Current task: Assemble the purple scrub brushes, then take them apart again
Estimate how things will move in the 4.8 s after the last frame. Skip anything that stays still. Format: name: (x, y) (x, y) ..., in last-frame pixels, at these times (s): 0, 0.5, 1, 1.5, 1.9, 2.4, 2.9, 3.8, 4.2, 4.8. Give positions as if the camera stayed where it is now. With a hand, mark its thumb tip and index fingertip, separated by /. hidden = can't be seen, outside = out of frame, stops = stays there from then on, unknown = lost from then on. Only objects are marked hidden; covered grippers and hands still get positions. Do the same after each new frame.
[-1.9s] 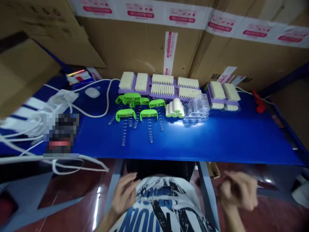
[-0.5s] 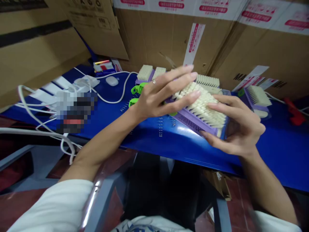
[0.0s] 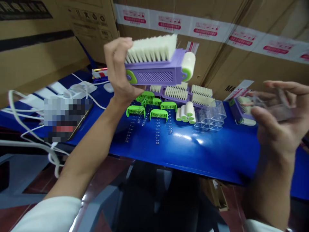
purple scrub brush body: (154, 63) (161, 78) (166, 83) (167, 89) (214, 109) (195, 126) (188, 148) (152, 76) (153, 85) (174, 84)
clear plastic cap: (273, 106) (252, 154) (204, 139) (202, 130) (214, 137) stops
white lint roller with green ends: (188, 66) (186, 85) (190, 91) (190, 97) (249, 119) (204, 124) (199, 131) (191, 128) (179, 128) (184, 129)
green plastic end clip: (130, 77) (142, 85) (147, 87) (150, 93) (181, 109) hidden hidden (163, 96) (166, 101) hidden
left hand: (155, 91)/(130, 46) (155, 76)/(144, 64) (158, 83)/(148, 71) (162, 97)/(155, 75) (200, 133)/(193, 96) (202, 141)/(200, 130) (197, 142)/(197, 135) (139, 56)/(139, 57) (140, 66)/(141, 66) (157, 74)/(157, 81)
right hand: (240, 116)/(276, 81) (246, 160)/(230, 134) (202, 145)/(211, 134) (205, 130)/(210, 137) (230, 127)/(262, 81) (195, 136)/(186, 116) (189, 136)/(187, 124) (189, 134)/(189, 118) (174, 129)/(182, 126) (178, 99)/(191, 60)

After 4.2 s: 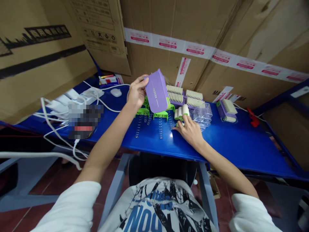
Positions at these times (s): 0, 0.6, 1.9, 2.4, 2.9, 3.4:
purple scrub brush body: (157, 92) (175, 92) (180, 103) (176, 104) (175, 101) (141, 70)
green plastic end clip: (167, 104) hidden (193, 115) (183, 118) (183, 115) (204, 97)
left hand: (148, 78)/(147, 77) (162, 85)/(161, 89) (171, 92)/(157, 93) (170, 92)/(157, 95) (167, 90)/(156, 95) (131, 73)/(132, 76)
right hand: (174, 127)/(179, 124) (178, 104)/(186, 80) (179, 129)/(186, 95) (180, 129)/(187, 105) (176, 120)/(187, 103) (202, 98)/(214, 76)

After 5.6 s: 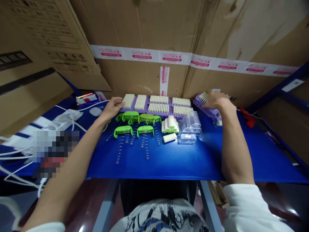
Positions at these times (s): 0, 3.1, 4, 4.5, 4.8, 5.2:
purple scrub brush body: (205, 103) (201, 110) stops
purple scrub brush body: (216, 116) (114, 89) (136, 98) (150, 104) (176, 141) (174, 150)
white lint roller with green ends: hidden (139, 88) (157, 101) (172, 101) (188, 136) (175, 150)
green plastic end clip: hidden (94, 102) (120, 106) (128, 113) (153, 163) hidden
left hand: (126, 103)/(122, 100) (116, 104)/(97, 94) (134, 112)/(118, 99) (149, 123)/(130, 106) (177, 168)/(160, 148) (173, 173)/(163, 173)

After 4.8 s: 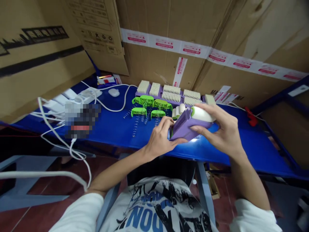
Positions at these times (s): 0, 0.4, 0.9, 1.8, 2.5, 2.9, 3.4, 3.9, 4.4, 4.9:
purple scrub brush body: (186, 125) (184, 132) (182, 134) (182, 134) (149, 109) (167, 114) (172, 128) (146, 117) (113, 104) (111, 107)
white lint roller with green ends: (202, 115) (189, 126) (188, 126) (219, 113) (177, 126) (177, 127) (178, 128) stops
green plastic end clip: (171, 132) hidden hidden hidden (167, 116) (185, 121) (204, 125) (230, 130) (156, 111) (145, 102)
left hand: (189, 140)/(175, 124) (187, 141)/(182, 136) (188, 139)/(182, 134) (181, 136)/(180, 122) (141, 98)/(131, 97) (152, 106)/(143, 115) (164, 127)/(156, 111) (133, 116)/(128, 113) (103, 106)/(103, 107) (101, 110)/(102, 109)
right hand: (190, 126)/(194, 101) (182, 135)/(179, 121) (186, 129)/(179, 123) (210, 120)/(213, 104) (183, 127)/(173, 123) (173, 133)/(193, 107) (181, 140)/(187, 120) (208, 136)/(228, 107) (167, 116)/(147, 110) (154, 110)/(140, 110)

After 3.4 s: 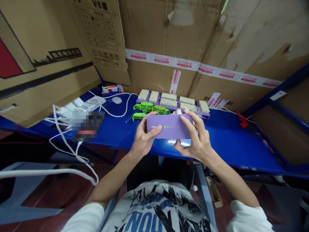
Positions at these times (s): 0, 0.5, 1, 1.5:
purple scrub brush body: (169, 126) (147, 119) (118, 109) (116, 112)
green plastic end clip: (196, 123) (216, 125) (155, 115) (145, 107)
left hand: (162, 125)/(155, 114) (136, 117)/(132, 116) (110, 110)/(109, 111) (107, 114)/(108, 113)
right hand: (178, 137)/(180, 117) (200, 132)/(212, 107) (165, 118)/(147, 113) (153, 114)/(141, 114)

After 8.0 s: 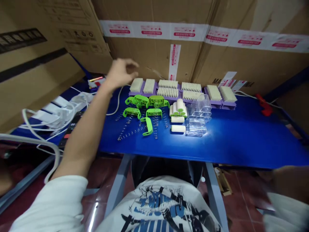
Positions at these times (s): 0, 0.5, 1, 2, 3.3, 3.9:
purple scrub brush body: (136, 86) (128, 80) (119, 72) (144, 70) (169, 96) (174, 112)
green plastic end clip: (156, 101) (156, 101) (156, 101) (201, 66) (193, 100) (197, 112)

